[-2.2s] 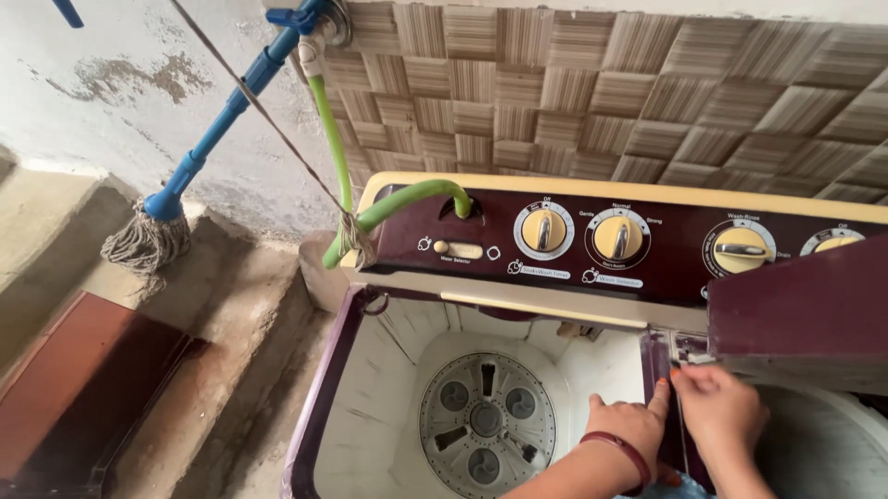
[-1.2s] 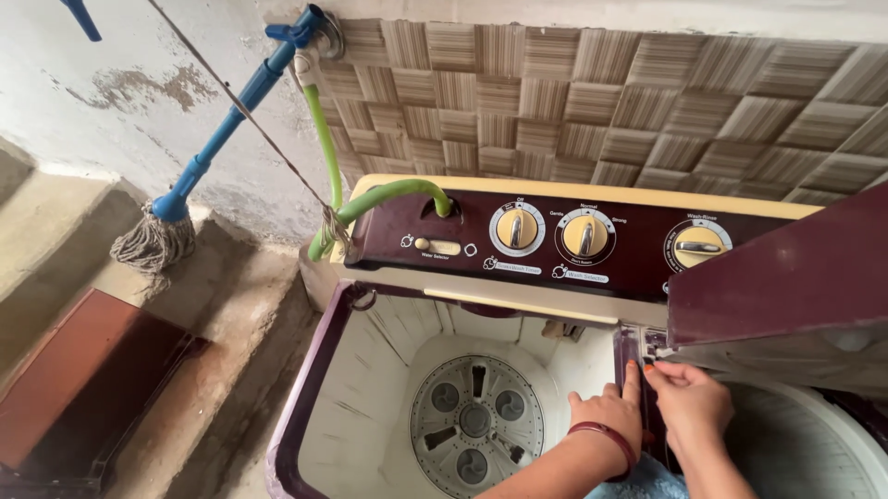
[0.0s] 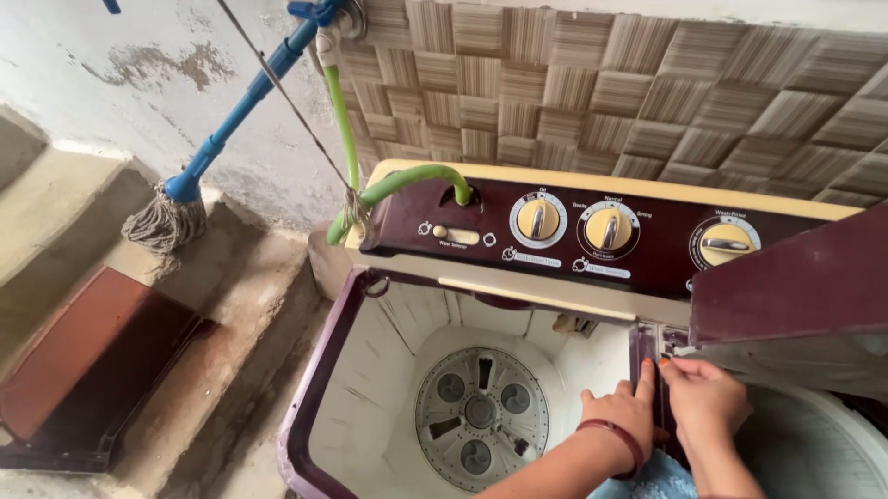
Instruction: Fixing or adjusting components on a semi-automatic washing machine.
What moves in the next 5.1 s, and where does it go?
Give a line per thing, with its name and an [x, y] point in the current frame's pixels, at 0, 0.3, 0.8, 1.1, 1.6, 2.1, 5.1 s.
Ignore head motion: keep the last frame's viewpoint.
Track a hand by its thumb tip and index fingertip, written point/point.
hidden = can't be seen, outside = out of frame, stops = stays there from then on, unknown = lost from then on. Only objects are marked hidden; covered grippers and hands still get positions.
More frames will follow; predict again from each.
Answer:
blue floral cloth: [649, 480] [649, 480] [649, 480] [645, 473] [501, 372] [515, 262] [546, 433]
maroon spin tub lid: [798, 284] [798, 284] [798, 284] [798, 284] [798, 284] [809, 275] outside
small black hairpin-like tool: [666, 356] [663, 354] [705, 404] [633, 376] [604, 330] hidden [816, 443]
left hand: [665, 439]/[643, 361] [668, 440]/[643, 358] [670, 457]/[670, 421] [634, 472]/[626, 447] [590, 342]/[582, 316] [737, 285]/[747, 191] [577, 385]/[601, 377]
right hand: [667, 365]/[673, 366] [664, 365]/[672, 367] [698, 408]/[709, 402] [639, 383]/[642, 377] [611, 334]/[619, 327] [810, 260]/[816, 263] [849, 461]/[846, 453]

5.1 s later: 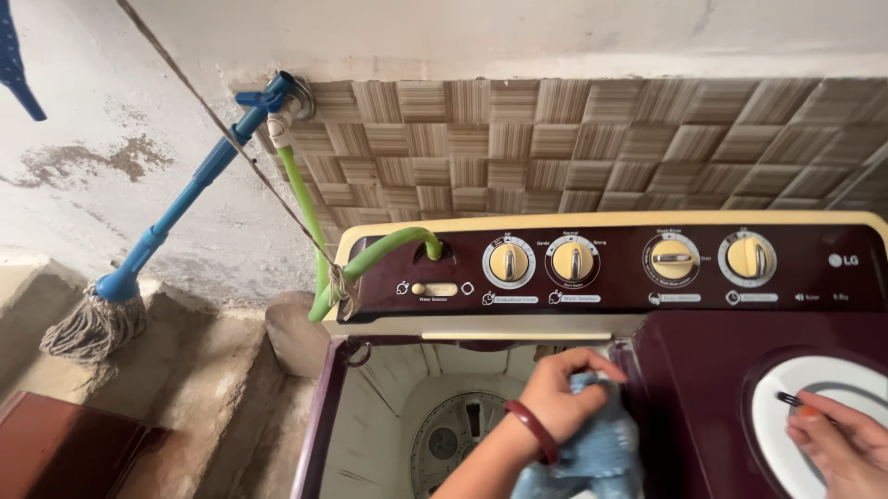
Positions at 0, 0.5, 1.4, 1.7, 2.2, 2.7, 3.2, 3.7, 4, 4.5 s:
blue floral cloth: [590, 446] [755, 376] [787, 378] stops
small black hairpin-like tool: [788, 399] hidden hidden hidden hidden hidden [602, 430] [614, 480] outside outside
left hand: [602, 394]/[620, 381] [832, 360]/[811, 338] [678, 321]/[668, 268] [559, 338]/[551, 294] [513, 368]/[520, 331] [531, 392]/[546, 358] [543, 427]/[564, 393] [542, 463]/[567, 433] outside/[607, 483] outside

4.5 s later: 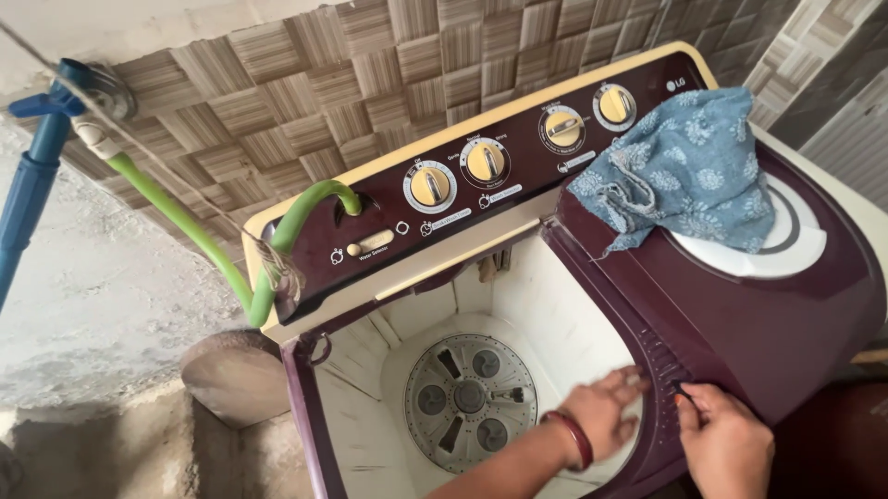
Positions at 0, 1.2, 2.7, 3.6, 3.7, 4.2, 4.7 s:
small black hairpin-like tool: [681, 392] [666, 382] [670, 378] [674, 387] stops
left hand: [630, 423]/[640, 373] [653, 463]/[637, 395] [646, 466]/[648, 400] stops

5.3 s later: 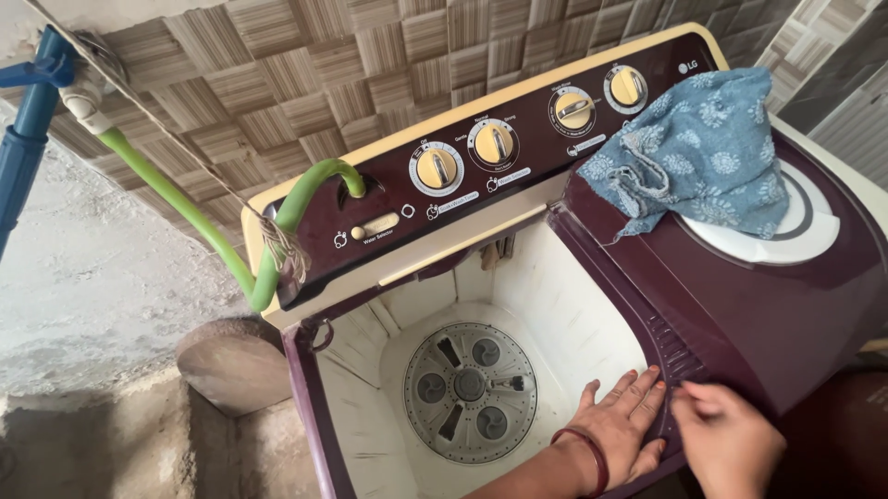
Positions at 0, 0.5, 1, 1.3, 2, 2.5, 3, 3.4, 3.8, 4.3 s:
small black hairpin-like tool: [674, 388] [691, 402] [688, 406] [696, 410] [682, 410] [688, 410] [679, 409] [698, 388] [684, 388] [685, 386]
right hand: [686, 393]/[695, 390] [699, 409]/[707, 403] [696, 413]/[707, 403] [697, 413]/[707, 406] [690, 415]/[698, 407] [695, 416]/[703, 407] [691, 412]/[699, 404] [692, 399]/[699, 394] [690, 394]/[698, 387] [689, 392]/[693, 383]

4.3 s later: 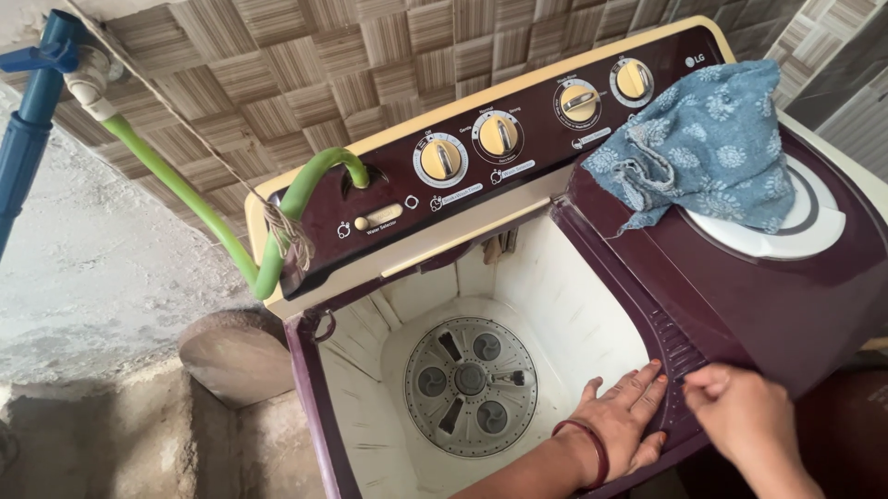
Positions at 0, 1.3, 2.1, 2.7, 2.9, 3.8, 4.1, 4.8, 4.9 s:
small black hairpin-like tool: [684, 381] [684, 367] hidden hidden hidden hidden [604, 255] hidden hidden
right hand: [688, 387]/[693, 378] [694, 369]/[696, 365] [692, 358]/[695, 356] [685, 361]/[689, 360] [681, 363]/[684, 363] [627, 305]/[624, 298] [599, 259]/[600, 250] [581, 232]/[586, 229] [581, 234]/[585, 233]

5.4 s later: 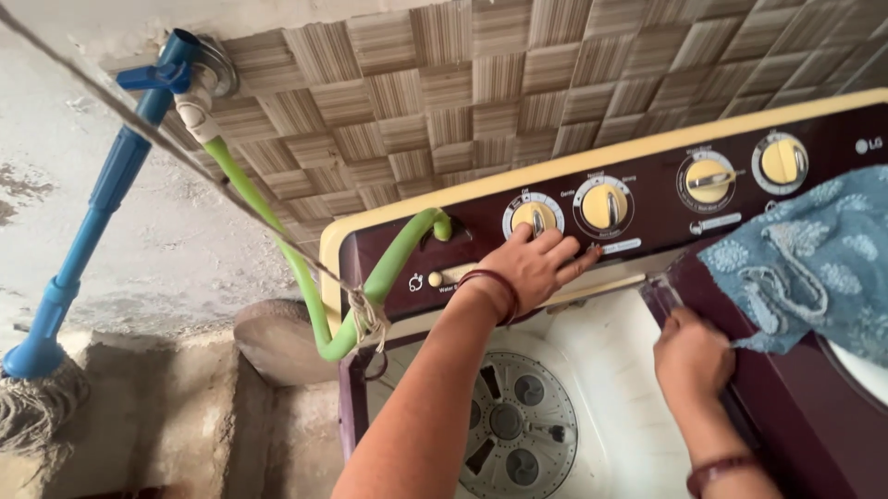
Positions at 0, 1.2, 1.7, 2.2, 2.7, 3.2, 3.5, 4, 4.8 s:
small black hairpin-like tool: hidden [667, 365] [658, 397] [677, 371] [657, 350] [647, 342] [637, 334] [644, 344] hidden
right hand: [671, 315]/[673, 309] [680, 380]/[670, 369] [663, 407]/[660, 397] [677, 389]/[674, 376] [676, 365]/[672, 358] [665, 345]/[652, 342] [658, 322]/[643, 318] [661, 325]/[648, 322] [665, 326]/[650, 318]

